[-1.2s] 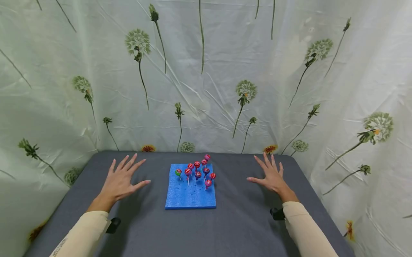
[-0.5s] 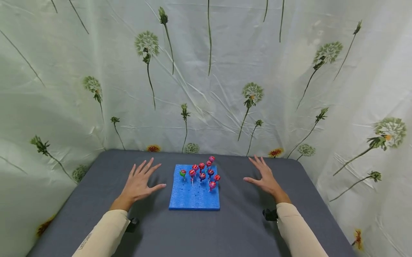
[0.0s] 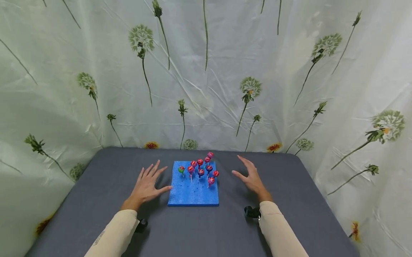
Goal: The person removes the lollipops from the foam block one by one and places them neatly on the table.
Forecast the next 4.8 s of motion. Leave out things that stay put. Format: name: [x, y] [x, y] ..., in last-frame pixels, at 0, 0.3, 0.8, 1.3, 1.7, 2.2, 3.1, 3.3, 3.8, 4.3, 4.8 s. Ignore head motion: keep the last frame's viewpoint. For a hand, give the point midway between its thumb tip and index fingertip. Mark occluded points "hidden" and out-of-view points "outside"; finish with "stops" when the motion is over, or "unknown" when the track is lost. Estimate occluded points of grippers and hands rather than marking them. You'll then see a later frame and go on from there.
left hand: [165, 179] [169, 180] [174, 184] stops
right hand: [234, 165] [228, 169] [218, 173] [213, 174] [213, 174] [212, 176] [211, 176] [212, 176] [212, 174] [214, 170] [216, 168]

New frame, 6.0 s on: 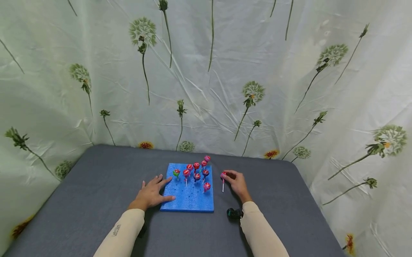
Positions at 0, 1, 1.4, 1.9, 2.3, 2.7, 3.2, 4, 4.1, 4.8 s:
right hand: [221, 175] [222, 176] [222, 175] [224, 172] [217, 178] [209, 185] [205, 185] [203, 188] [203, 188] [206, 183]

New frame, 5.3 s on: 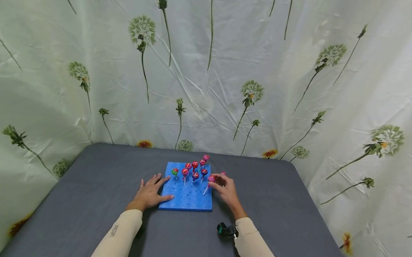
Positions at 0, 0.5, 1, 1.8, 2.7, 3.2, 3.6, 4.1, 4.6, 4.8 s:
pink lollipop: [211, 181] [217, 180] [223, 177] [232, 176] stops
right hand: [208, 180] [215, 180] [222, 177] [229, 173] [227, 176] [228, 175] [228, 175] [229, 173] [228, 172] [221, 172]

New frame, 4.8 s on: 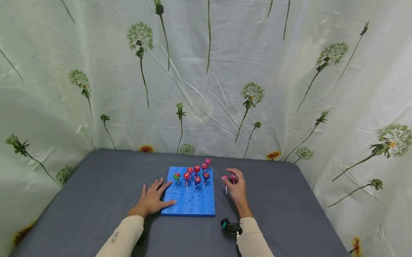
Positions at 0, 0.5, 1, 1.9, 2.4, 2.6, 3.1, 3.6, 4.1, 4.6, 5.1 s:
purple lollipop: [207, 176] [207, 176] [206, 176] [206, 176] [206, 175] [207, 173] [213, 172] [220, 174] [229, 172] [238, 174] [240, 177]
right hand: [222, 175] [209, 177] [203, 177] [202, 177] [203, 176] [204, 174] [211, 172] [219, 173] [228, 172] [237, 173] [239, 177]

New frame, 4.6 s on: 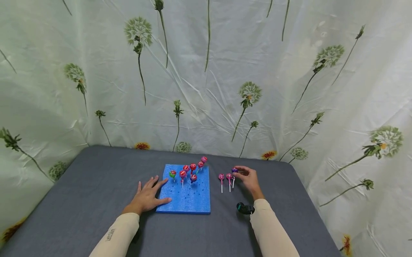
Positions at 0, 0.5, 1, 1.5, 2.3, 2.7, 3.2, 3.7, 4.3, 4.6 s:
right hand: [233, 172] [235, 175] [235, 177] [235, 177] [234, 176] [236, 172] [230, 169] [218, 165] [204, 160] [203, 160]

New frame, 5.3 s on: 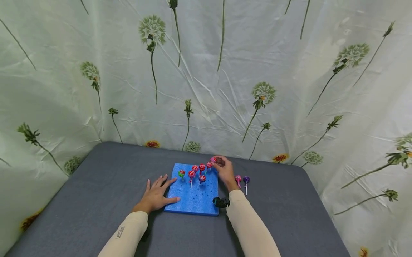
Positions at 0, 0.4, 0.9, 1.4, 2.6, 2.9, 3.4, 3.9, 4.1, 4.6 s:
pink lollipop: [213, 161] [218, 159] [225, 164] [229, 168] [244, 177] [250, 179] [256, 181] stops
right hand: [211, 161] [216, 160] [223, 163] [227, 167] [244, 175] [249, 176] [255, 178] stops

